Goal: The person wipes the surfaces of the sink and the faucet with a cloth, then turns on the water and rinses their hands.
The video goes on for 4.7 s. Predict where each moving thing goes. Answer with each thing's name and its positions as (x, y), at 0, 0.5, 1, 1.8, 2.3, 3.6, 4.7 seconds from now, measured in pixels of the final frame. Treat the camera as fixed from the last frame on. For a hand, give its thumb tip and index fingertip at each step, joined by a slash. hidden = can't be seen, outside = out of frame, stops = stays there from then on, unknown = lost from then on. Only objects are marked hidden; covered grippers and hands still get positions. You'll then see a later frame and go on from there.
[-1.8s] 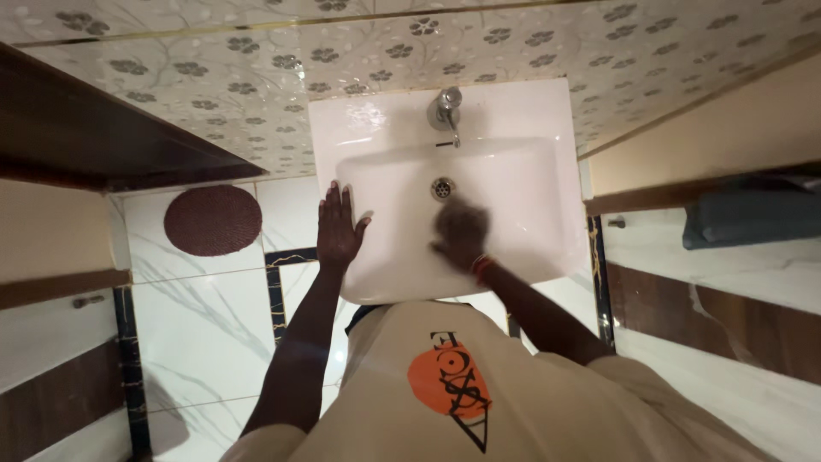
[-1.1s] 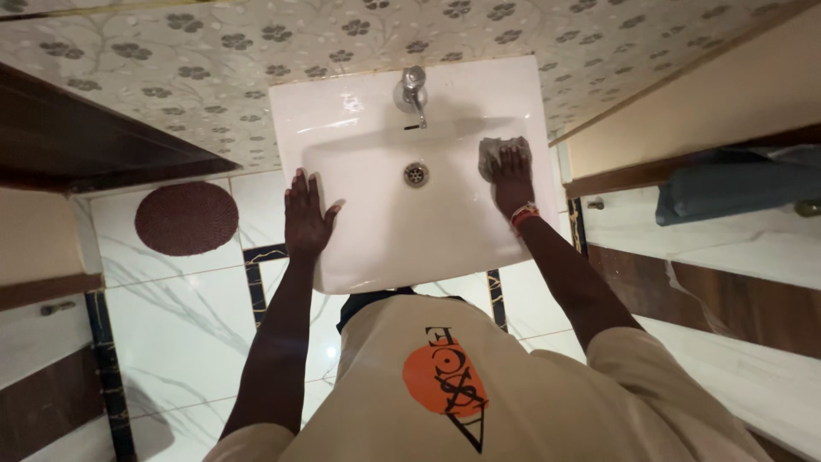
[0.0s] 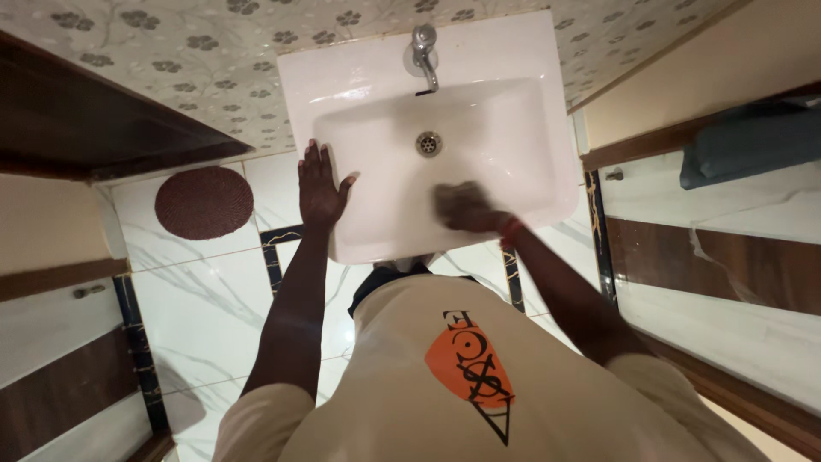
grey cleaning cloth: (453, 201) (477, 193) (393, 218) (371, 204) (366, 60) (363, 78) (356, 74)
right hand: (449, 218)/(451, 214) (463, 210)/(463, 204) (399, 225)/(400, 221) (378, 211)/(378, 201) (368, 82)/(368, 54) (356, 101)/(363, 66) (354, 97)/(350, 57)

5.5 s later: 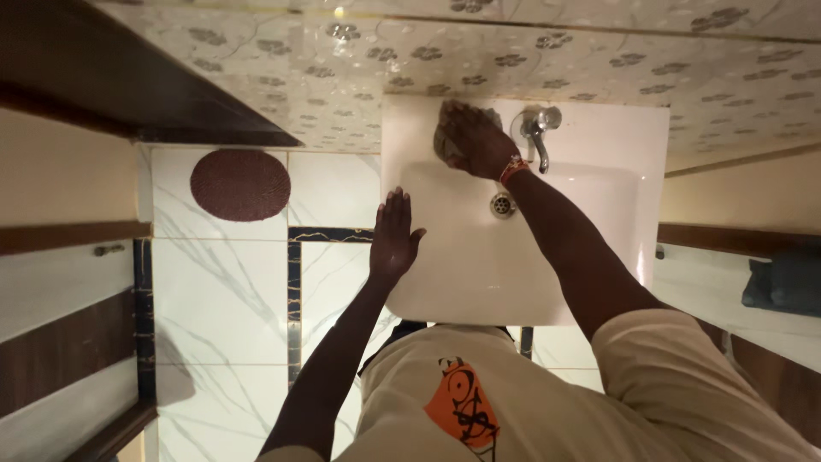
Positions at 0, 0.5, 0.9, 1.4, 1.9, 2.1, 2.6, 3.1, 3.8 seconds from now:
grey cleaning cloth: (455, 128) (454, 133) (497, 152) (579, 130) (624, 144) (566, 142) (617, 140) (617, 136) (626, 142)
right hand: (449, 164)/(442, 123) (451, 155)/(445, 128) (509, 168)/(491, 149) (558, 135)/(584, 113) (600, 129)/(625, 120) (537, 139)/(550, 117) (601, 145)/(627, 122) (592, 136)/(624, 115) (601, 142)/(624, 123)

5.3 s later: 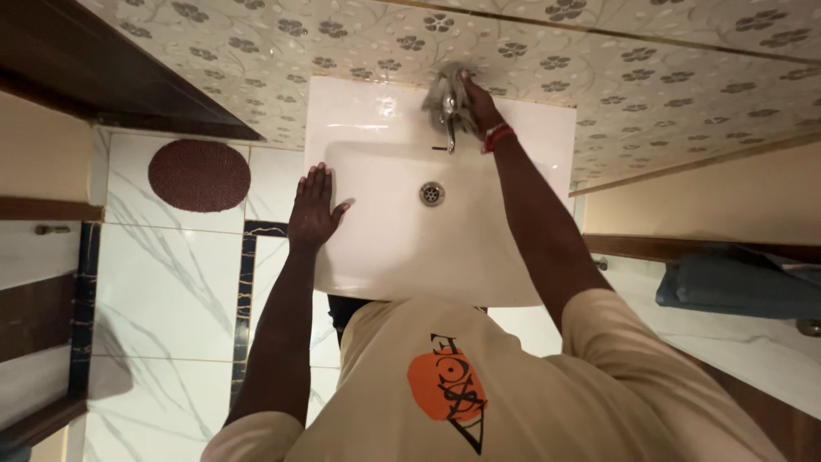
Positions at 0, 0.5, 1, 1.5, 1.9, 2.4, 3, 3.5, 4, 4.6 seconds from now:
grey cleaning cloth: (448, 94) (449, 93) (444, 137) (448, 128) (449, 126) (494, 105) (463, 118) (406, 137) (424, 90) (465, 137)
right hand: (467, 74)/(448, 85) (439, 84)/(439, 90) (443, 123)/(456, 110) (442, 127)/(450, 121) (441, 133)/(450, 123) (513, 101)/(497, 99) (451, 116)/(468, 114) (410, 149)/(406, 136) (419, 102)/(427, 90) (468, 136)/(455, 126)

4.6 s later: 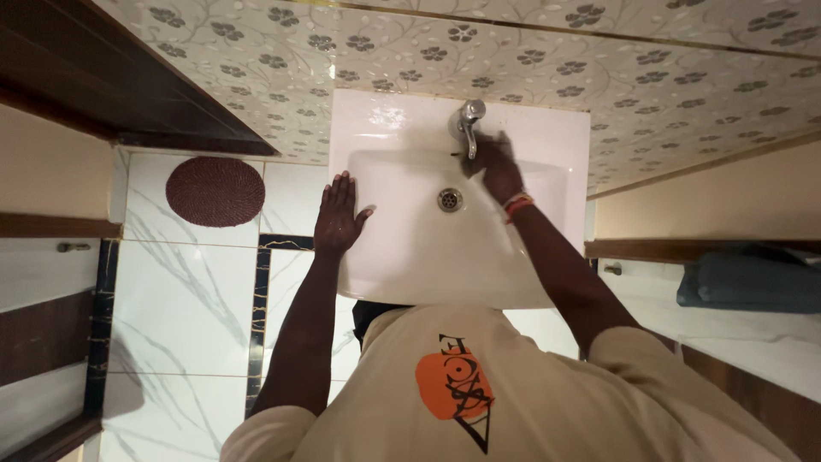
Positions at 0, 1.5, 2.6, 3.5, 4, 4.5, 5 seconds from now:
grey cleaning cloth: (485, 151) (504, 123) (460, 147) (349, 111) (355, 114) (414, 121) (367, 147)
right hand: (487, 150)/(475, 141) (487, 130)/(481, 117) (458, 171)/(458, 149) (348, 135)/(345, 113) (363, 141)/(357, 119) (416, 140)/(408, 118) (362, 168)/(364, 148)

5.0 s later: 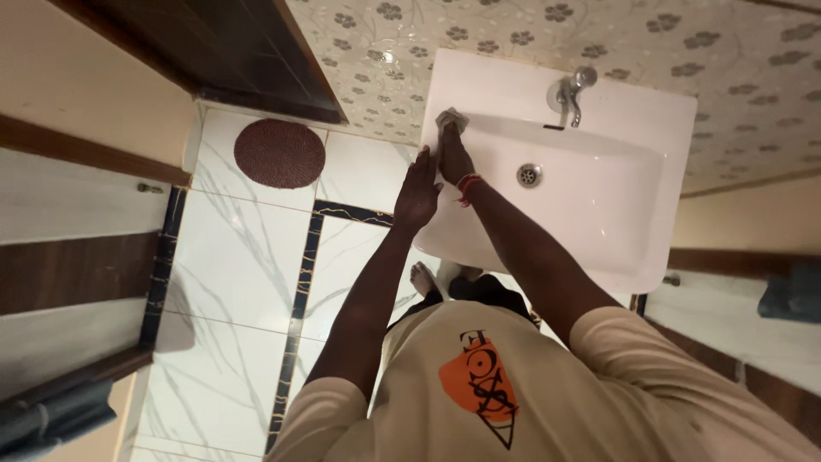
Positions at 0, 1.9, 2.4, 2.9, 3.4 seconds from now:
grey cleaning cloth: (450, 123) (555, 252) (440, 197) (452, 147) (445, 147)
left hand: (440, 186)/(433, 156) (419, 195)/(433, 166) (420, 193)/(429, 165) (419, 194)/(431, 162) (418, 199)/(427, 166)
right hand: (442, 143)/(446, 124) (551, 257)/(534, 248) (442, 212)/(434, 205) (449, 150)/(446, 143) (438, 168)/(437, 139)

